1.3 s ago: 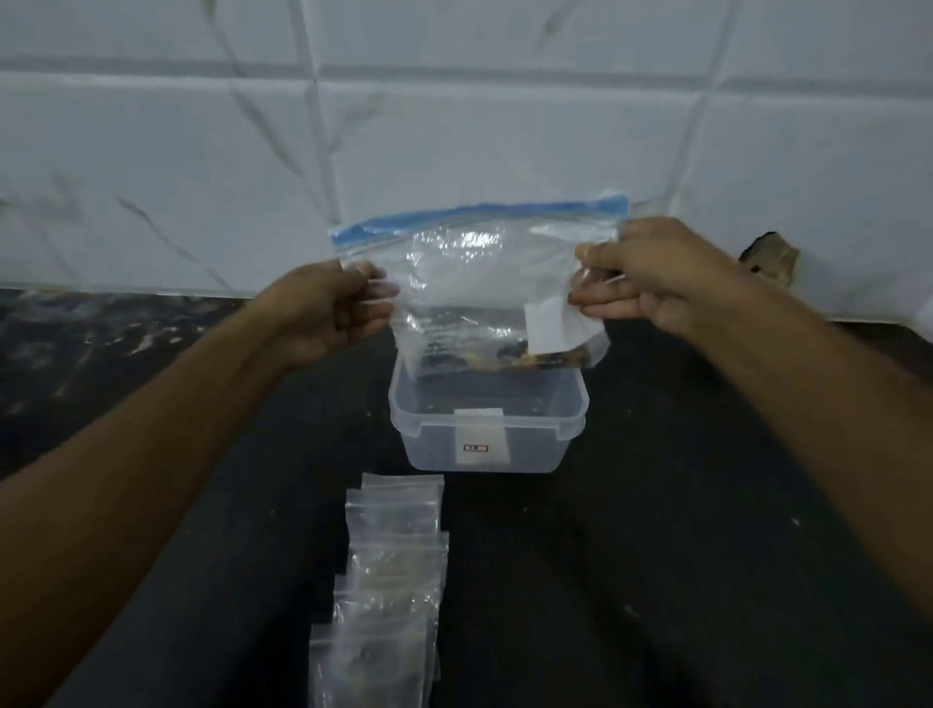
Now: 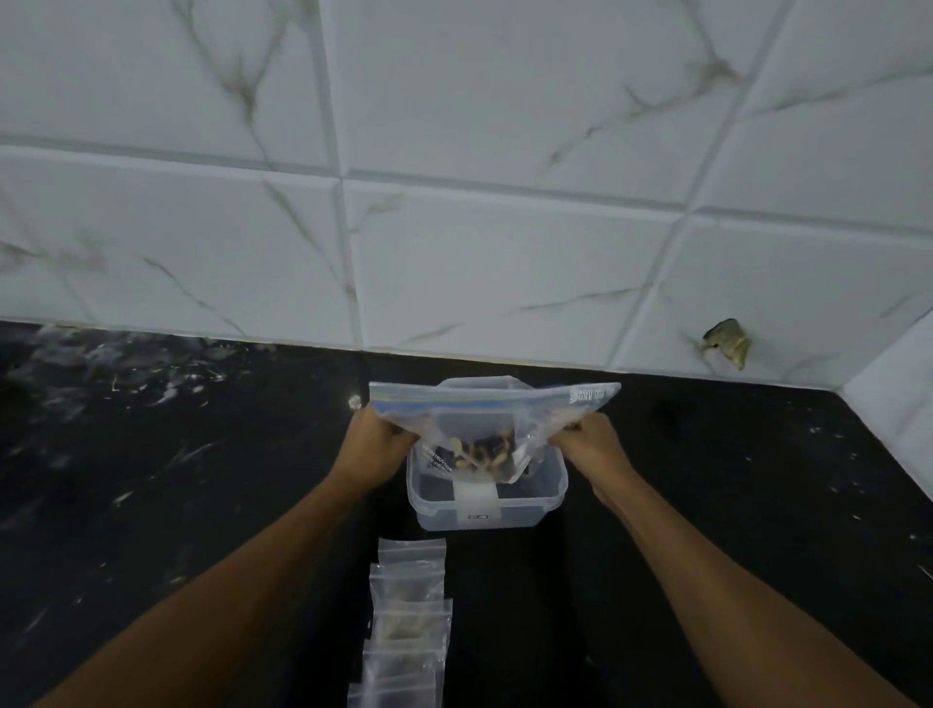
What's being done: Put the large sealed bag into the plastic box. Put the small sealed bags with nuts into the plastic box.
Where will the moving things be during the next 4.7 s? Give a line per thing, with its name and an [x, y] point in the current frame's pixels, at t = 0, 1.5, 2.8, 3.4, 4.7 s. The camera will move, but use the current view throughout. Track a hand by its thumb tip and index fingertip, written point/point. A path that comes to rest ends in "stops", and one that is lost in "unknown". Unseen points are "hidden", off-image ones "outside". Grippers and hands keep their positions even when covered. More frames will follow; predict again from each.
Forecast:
large zip bag with blue seal: [485, 431] [485, 411] [480, 445] [483, 451] [486, 438]
left hand: [422, 423]/[429, 418] [417, 403]/[420, 403] [411, 408]/[404, 419] [427, 427]/[423, 418] [426, 449]/[394, 389]
right hand: [541, 427]/[538, 425] [531, 408]/[528, 403] [521, 424]/[547, 424] [532, 422]/[538, 410] [466, 474]/[466, 495]

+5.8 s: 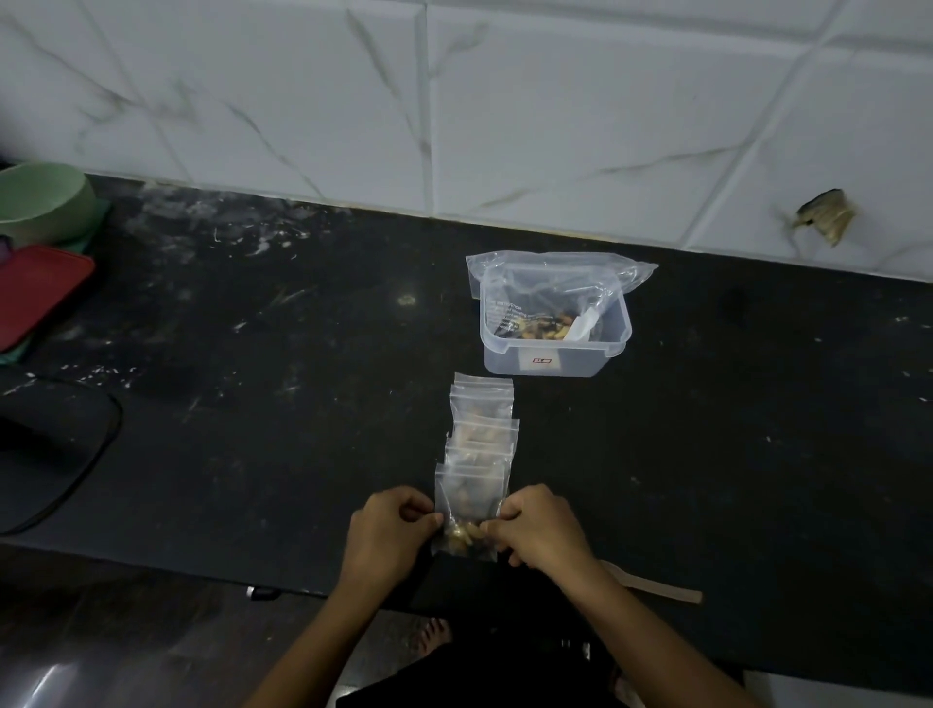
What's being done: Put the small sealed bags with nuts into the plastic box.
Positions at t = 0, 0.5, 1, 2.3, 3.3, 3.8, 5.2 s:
small bag of nuts: [469, 512] [511, 451] [608, 292] [560, 334] [569, 328] [569, 328] hidden
small bag of nuts: [477, 457] [477, 457] [477, 457] [477, 457] [477, 457] [474, 489] [531, 334]
left hand: [439, 516]/[439, 515] [471, 445]/[477, 451] [485, 297]/[485, 289] [484, 301]/[487, 302] [443, 413]/[445, 411] [447, 487]/[450, 491] [483, 313]/[487, 319]
right hand: [477, 524]/[496, 540] [491, 469]/[491, 437] [614, 296]/[605, 292] [590, 313]/[590, 311] [527, 411]/[536, 425] [490, 485]/[496, 491] [546, 340]/[556, 332]

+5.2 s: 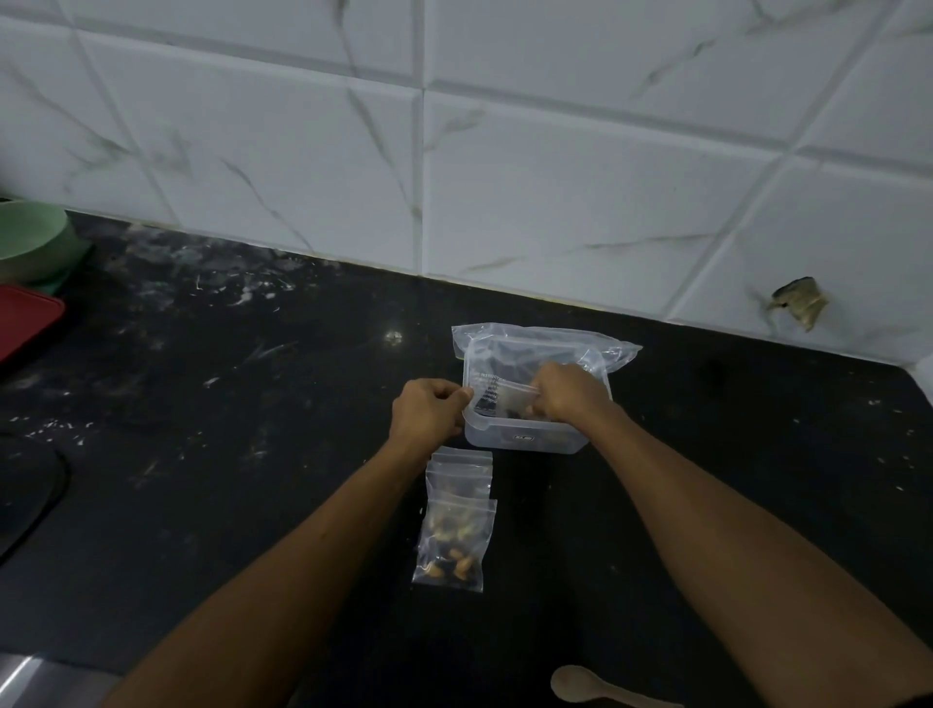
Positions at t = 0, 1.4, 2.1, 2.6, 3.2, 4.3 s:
small bag of nuts: [455, 545] [497, 503] [504, 391] [498, 405] [502, 404] hidden
small bag of nuts: [458, 482] [458, 482] [458, 482] [458, 482] [456, 504] [559, 395]
left hand: [465, 386]/[468, 391] [446, 516]/[453, 517] [471, 388]/[472, 399] [470, 389]/[471, 403] [434, 536]/[428, 533] [520, 403]/[524, 404]
right hand: [528, 412]/[539, 404] [489, 537]/[492, 479] [512, 391]/[510, 392] [500, 407]/[507, 409] [460, 538]/[471, 532] [563, 382]/[566, 380]

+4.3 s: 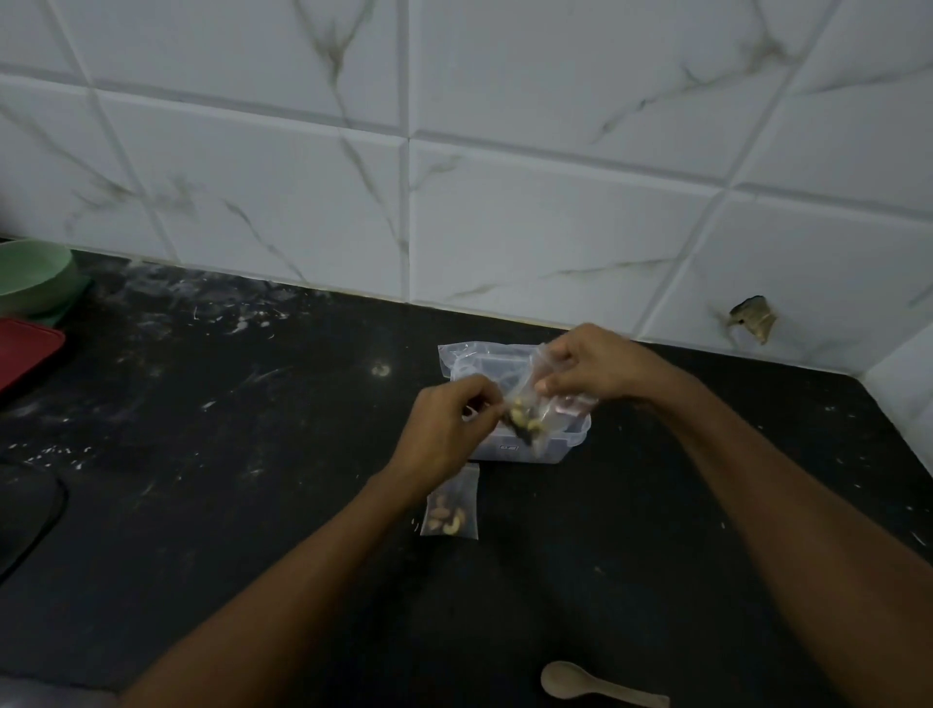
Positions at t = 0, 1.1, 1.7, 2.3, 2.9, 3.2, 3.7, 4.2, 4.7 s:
small bag of nuts: [452, 504] [452, 504] [452, 504] [449, 497] [476, 492] [517, 409] [503, 414] [496, 414] [495, 414]
left hand: [502, 408]/[505, 409] [454, 405]/[457, 403] [453, 406]/[454, 408] [438, 503]/[438, 509] [449, 496]/[455, 499] [461, 416]/[469, 412] [453, 407]/[460, 412] stops
right hand: [540, 388]/[542, 387] [543, 407]/[551, 408] [545, 398]/[551, 407] [456, 506]/[466, 505] [466, 501]/[467, 491] [527, 411]/[513, 405] [527, 420]/[528, 425] [514, 420]/[520, 427] [510, 428]/[523, 430]

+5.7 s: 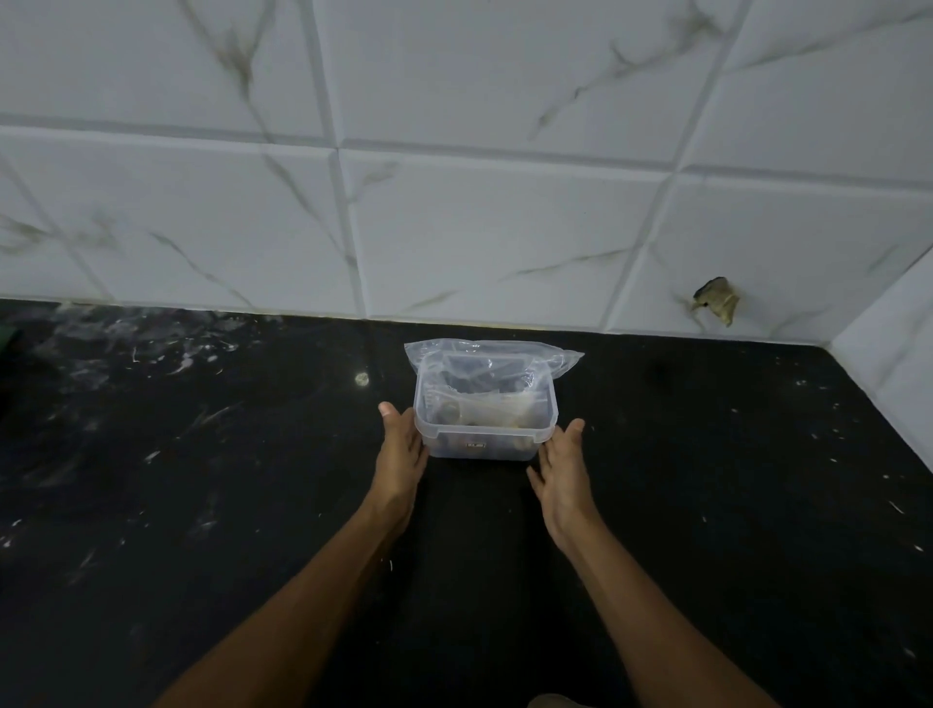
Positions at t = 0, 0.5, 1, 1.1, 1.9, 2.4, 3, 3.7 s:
large zip bag with blue seal: [488, 369] [490, 344] stops
clear plastic box: [485, 410] [488, 381] stops
wooden spoon: [554, 702] [554, 702] [554, 702] [554, 702] outside [510, 515] [479, 436] [484, 439]
left hand: [388, 404]/[432, 403] [392, 362]/[440, 367] [393, 409]/[422, 419] [408, 455]/[440, 465] [415, 587]/[470, 589] [413, 464]/[458, 467] [394, 403]/[432, 408] [392, 400]/[429, 406]
right hand: [574, 419]/[541, 416] [570, 377]/[539, 384] [560, 433]/[556, 436] [557, 491]/[551, 496] [566, 702]/[563, 702] [507, 506]/[501, 505] [491, 430]/[484, 443] [489, 428]/[485, 428]

